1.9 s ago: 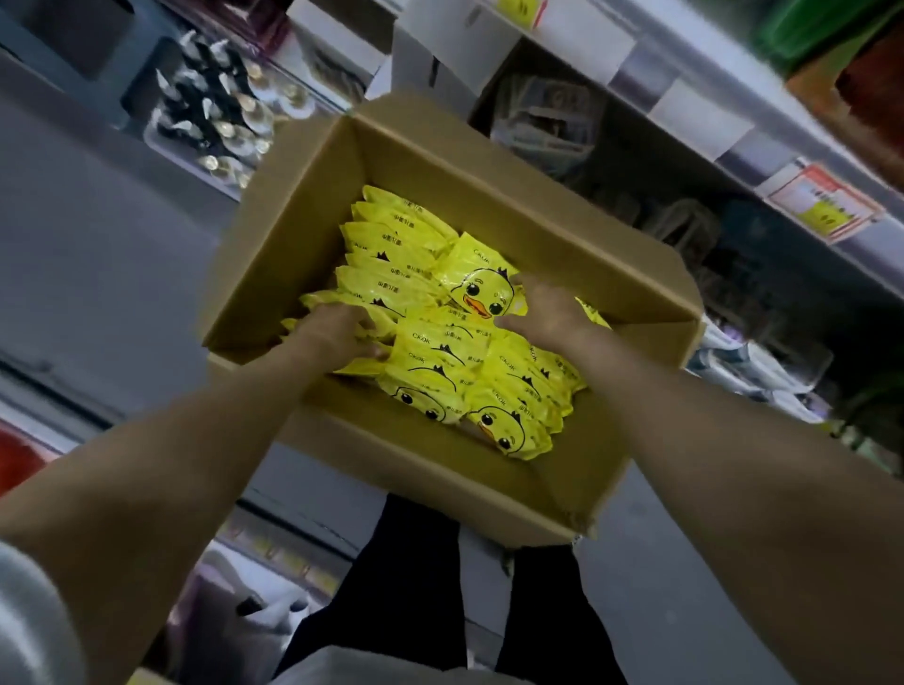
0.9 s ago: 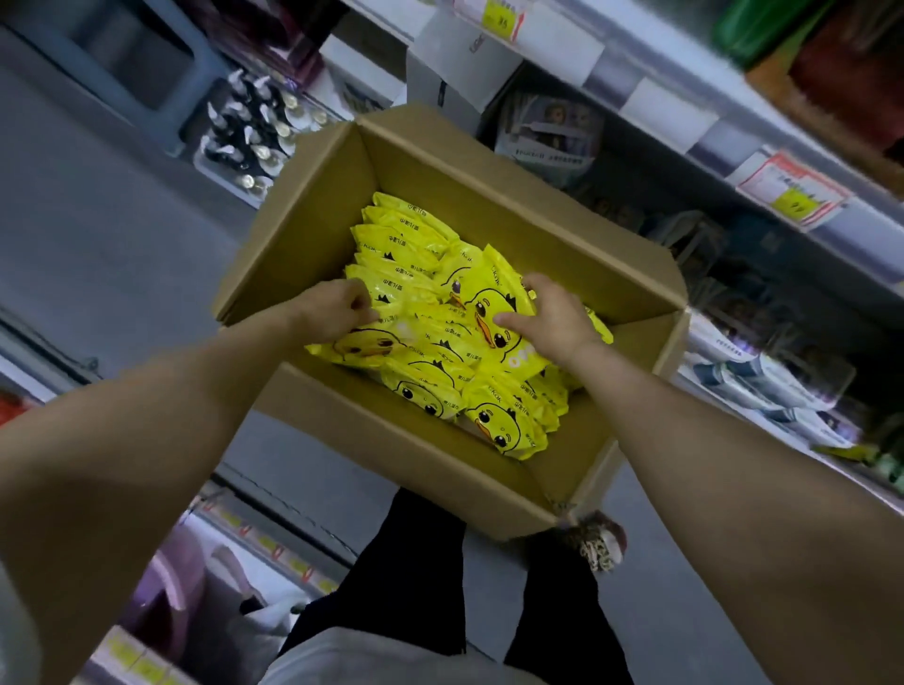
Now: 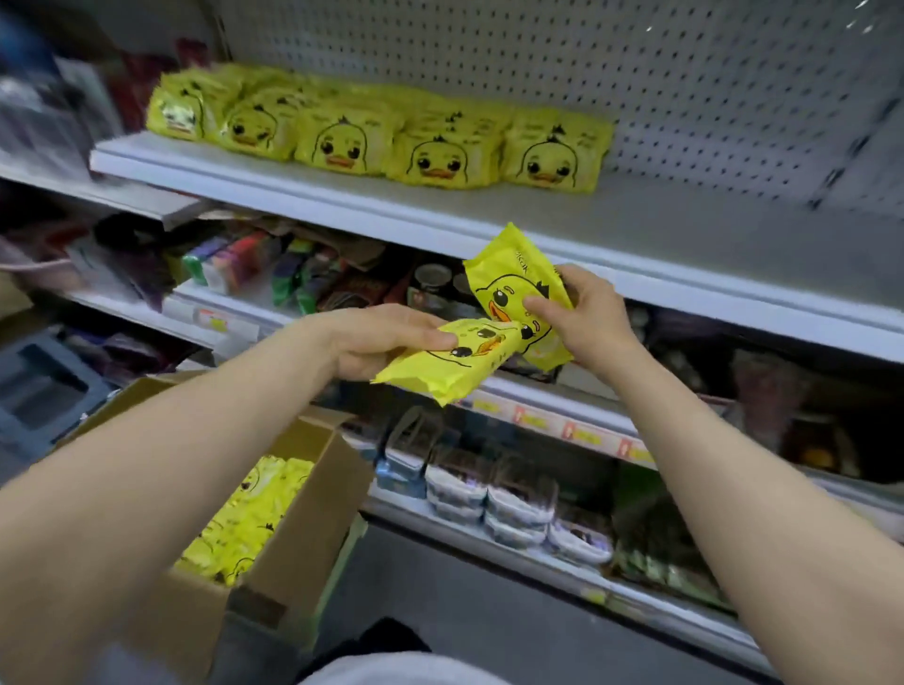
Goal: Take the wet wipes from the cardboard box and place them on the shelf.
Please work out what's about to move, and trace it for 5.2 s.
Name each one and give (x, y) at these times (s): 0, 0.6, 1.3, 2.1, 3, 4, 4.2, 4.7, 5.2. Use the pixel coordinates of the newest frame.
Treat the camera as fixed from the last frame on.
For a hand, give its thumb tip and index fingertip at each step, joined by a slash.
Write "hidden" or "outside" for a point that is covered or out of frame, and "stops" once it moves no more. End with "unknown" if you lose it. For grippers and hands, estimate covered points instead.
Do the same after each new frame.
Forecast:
yellow duck wet wipes pack: (452, 359) (564, 225) (549, 172) (550, 131) (558, 152) stops
yellow duck wet wipes pack: (520, 294) (725, 213) (651, 185) (543, 166) stops
left hand: (463, 357)/(467, 352) (571, 224)/(565, 188) (551, 170)/(564, 144) (532, 150)/(537, 133) (540, 137)/(540, 131) (495, 168)/(487, 133) (447, 211)/(436, 165) (264, 365)/(253, 312) (91, 415)/(82, 367)
right hand: (523, 302)/(528, 287) (723, 222)/(735, 203) (650, 185)/(653, 156) (555, 159)/(567, 136) (581, 146)/(585, 145) (552, 171)/(561, 121) (513, 212)/(516, 158) (334, 353)/(318, 299) (161, 397)/(148, 360)

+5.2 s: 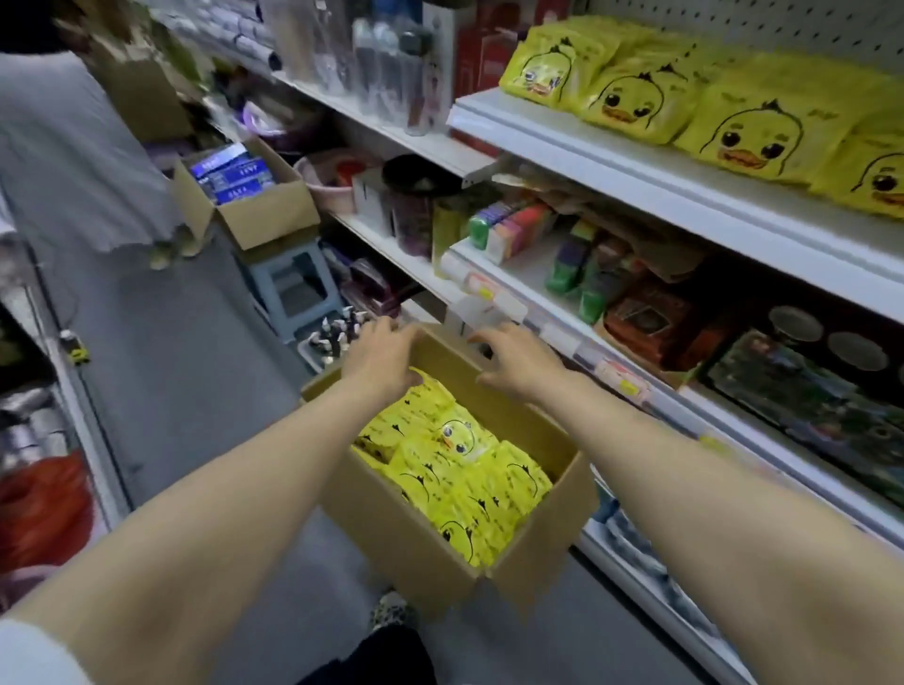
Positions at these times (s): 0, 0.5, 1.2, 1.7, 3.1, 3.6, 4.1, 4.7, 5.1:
yellow duck wet wipes pack: hidden (360, 435) (361, 462) (366, 440) outside outside outside outside outside
yellow duck wet wipes pack: (410, 487) (410, 487) (397, 490) (420, 478) outside outside outside outside outside
left hand: (421, 379)/(420, 328) (371, 433)/(369, 422) (361, 462)/(366, 454) (381, 432)/(378, 436) outside unknown
right hand: (478, 380)/(470, 337) (421, 450)/(431, 441) (402, 494)/(418, 495) (433, 477)/(439, 479) outside outside outside outside outside

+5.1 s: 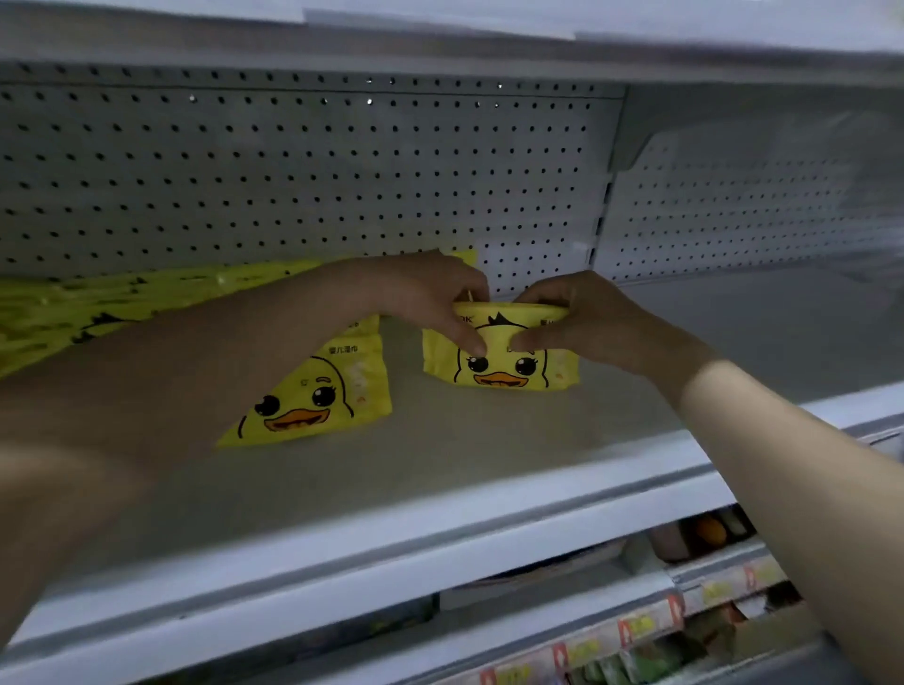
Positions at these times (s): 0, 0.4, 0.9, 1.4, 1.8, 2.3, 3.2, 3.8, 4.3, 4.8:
yellow duck wet wipes pack: (501, 346) (326, 416) (280, 420) (288, 429) stops
right hand: (512, 351)/(508, 319) (364, 387)/(361, 343) (343, 367)/(330, 318) outside/(203, 608) outside outside outside outside outside outside

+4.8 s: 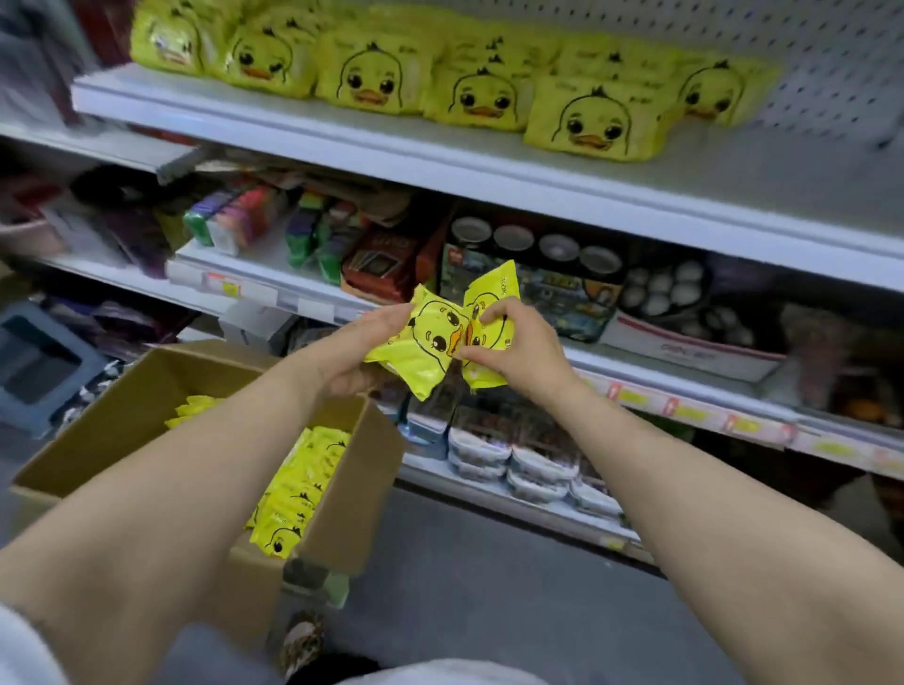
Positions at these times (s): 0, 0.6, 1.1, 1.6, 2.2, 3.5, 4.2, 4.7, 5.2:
yellow duck wet wipes pack: (424, 340) (682, 241) (773, 76) (762, 65) (720, 92) (760, 54) hidden hidden hidden
yellow duck wet wipes pack: (489, 322) (734, 214) (869, 102) (849, 131) (815, 136) (717, 110) stops
left hand: (419, 314)/(431, 317) (699, 228)/(659, 244) (747, 109)/(749, 95) (757, 78)/(755, 48) (701, 95)/(732, 54) (714, 92)/(716, 22) (619, 176)/(599, 108) (365, 398)/(343, 332) (221, 485)/(197, 432)
right hand: (458, 352)/(482, 324) (709, 248)/(742, 175) (860, 136)/outside (867, 136)/(892, 107) (837, 138)/(855, 103) (778, 101)/(817, 59) (660, 183)/(674, 108) (439, 377)/(421, 310) (304, 452)/(284, 403)

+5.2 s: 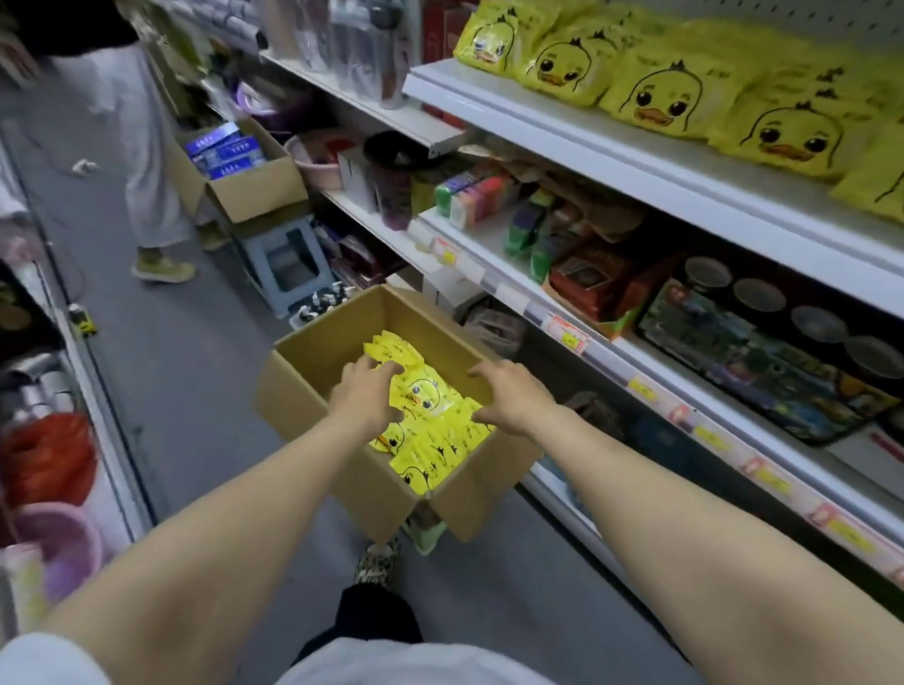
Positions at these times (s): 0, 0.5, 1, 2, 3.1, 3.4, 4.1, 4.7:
yellow duck wet wipes pack: (388, 438) (388, 438) (388, 438) (389, 436) (505, 338) (687, 307) outside outside
yellow duck wet wipes pack: (415, 477) (415, 477) (413, 470) (408, 478) (593, 386) (877, 387) outside outside
left hand: (402, 416)/(399, 367) (383, 402)/(391, 381) (387, 424)/(401, 412) (375, 449)/(386, 427) (515, 358)/(512, 340) (682, 340)/(687, 316) outside outside
right hand: (470, 420)/(468, 372) (420, 424)/(431, 411) (415, 464)/(428, 460) (423, 456)/(432, 466) (575, 398)/(590, 390) (843, 421)/(868, 396) outside outside

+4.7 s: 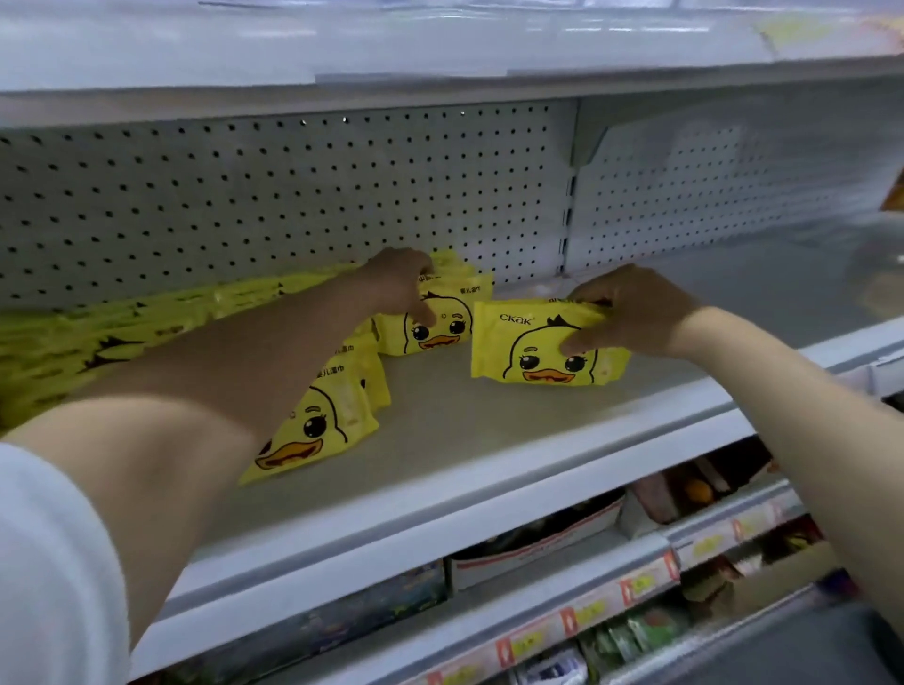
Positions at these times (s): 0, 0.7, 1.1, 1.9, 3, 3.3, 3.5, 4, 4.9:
yellow duck wet wipes pack: (431, 316) (438, 276) (438, 276) (438, 276) hidden hidden hidden hidden hidden
yellow duck wet wipes pack: (548, 343) (489, 337) (448, 333) (439, 327) (503, 396) (503, 396) (503, 396) hidden hidden
left hand: (441, 324)/(428, 270) (479, 328)/(473, 302) (431, 309)/(426, 293) (415, 291)/(408, 285) outside/(166, 684) outside unknown
right hand: (563, 349)/(566, 331) (498, 340)/(493, 316) (477, 313)/(482, 295) (461, 292)/(465, 290) outside/(296, 552) outside unknown

